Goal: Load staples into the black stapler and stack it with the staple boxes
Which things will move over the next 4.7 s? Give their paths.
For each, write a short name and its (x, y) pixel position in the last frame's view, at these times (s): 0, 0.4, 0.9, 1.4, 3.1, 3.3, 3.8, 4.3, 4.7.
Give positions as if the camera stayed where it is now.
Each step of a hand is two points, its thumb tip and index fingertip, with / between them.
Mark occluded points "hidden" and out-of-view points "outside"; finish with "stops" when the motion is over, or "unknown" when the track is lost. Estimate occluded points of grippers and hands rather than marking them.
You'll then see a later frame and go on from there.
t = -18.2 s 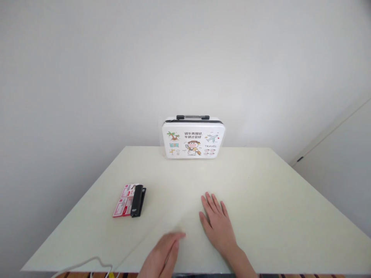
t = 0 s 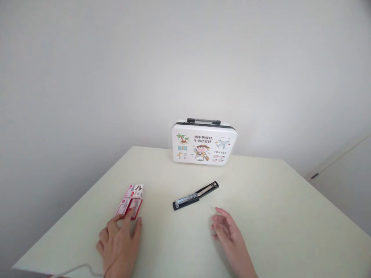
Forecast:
black stapler: (196, 196) (196, 195) (196, 195) (196, 195) (196, 195) (196, 195) (196, 195) (204, 212) (204, 212)
red and white staple box: (134, 208) (161, 225) (192, 226) (197, 225) (204, 226) (199, 228) (196, 239) stops
silver strip of staples: hidden hidden hidden hidden hidden hidden (197, 223) (195, 214) (189, 214)
left hand: (137, 218)/(132, 208) (155, 233)/(160, 220) (185, 231)/(190, 214) (184, 230)/(188, 212) (175, 233)/(176, 236) (183, 219)/(184, 216) (180, 198)/(179, 183) (189, 222)/(189, 214) (190, 221)/(189, 214)
right hand: (217, 220)/(215, 210) (186, 214)/(180, 205) (198, 218)/(201, 230) (203, 221)/(201, 221) (209, 229)/(206, 217) (208, 231)/(204, 220) (194, 229)/(191, 221) (194, 216)/(190, 217) (192, 217)/(190, 214)

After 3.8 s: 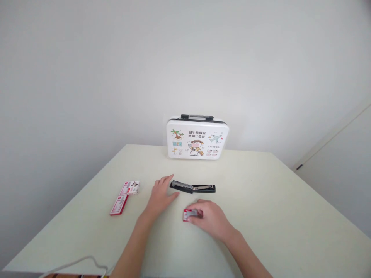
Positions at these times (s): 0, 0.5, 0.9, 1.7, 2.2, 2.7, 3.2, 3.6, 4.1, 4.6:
black stapler: (192, 188) (200, 202) (200, 203) (194, 205) (194, 201) (201, 207) (193, 207) stops
red and white staple box: (191, 216) (191, 216) (191, 216) (191, 216) (191, 216) (180, 215) (184, 215) (184, 215) hidden hidden
red and white staple box: (118, 205) (118, 205) (118, 205) (118, 205) (118, 205) (118, 205) (118, 205) (145, 220) (185, 215) (185, 216)
silver strip of staples: (194, 213) (192, 204) (186, 205) (187, 205) hidden hidden hidden hidden hidden hidden
left hand: (177, 192)/(175, 177) (187, 213)/(186, 205) (187, 212)/(186, 205) (187, 213)/(187, 206) (177, 208)/(184, 202) (174, 228)/(184, 204) (152, 203)/(149, 195) (148, 226)/(144, 208) (188, 229)/(190, 211) (128, 186)/(132, 177)
right hand: (191, 219)/(188, 212) (191, 206)/(187, 208) (189, 208)/(186, 205) (201, 202)/(203, 200) (196, 205)/(199, 202) (201, 203)/(199, 200) (193, 205)/(192, 199) stops

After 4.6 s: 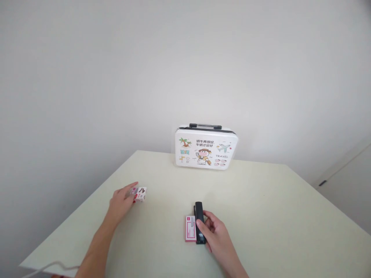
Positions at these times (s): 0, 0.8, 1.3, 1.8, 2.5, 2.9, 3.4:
black stapler: (200, 222) (199, 222) (199, 221) (199, 221) (199, 224) (213, 222) (261, 225)
red and white staple box: (132, 194) (191, 229) (190, 227) (190, 227) (189, 230) (205, 230) (254, 230)
small white box with black picture: (141, 193) (141, 193) (142, 190) (178, 205) (190, 208) (202, 209) (245, 209)
left hand: (136, 192)/(140, 183) (185, 242)/(199, 215) (150, 194)/(147, 190) (179, 201)/(177, 197) (185, 208)/(190, 209) (198, 221)/(205, 217) (242, 221)/(246, 217)
right hand: (199, 219)/(199, 213) (199, 219)/(198, 216) (204, 234)/(209, 217) (197, 248)/(198, 216) (196, 246)/(194, 222) (212, 244)/(206, 228) (263, 246)/(257, 224)

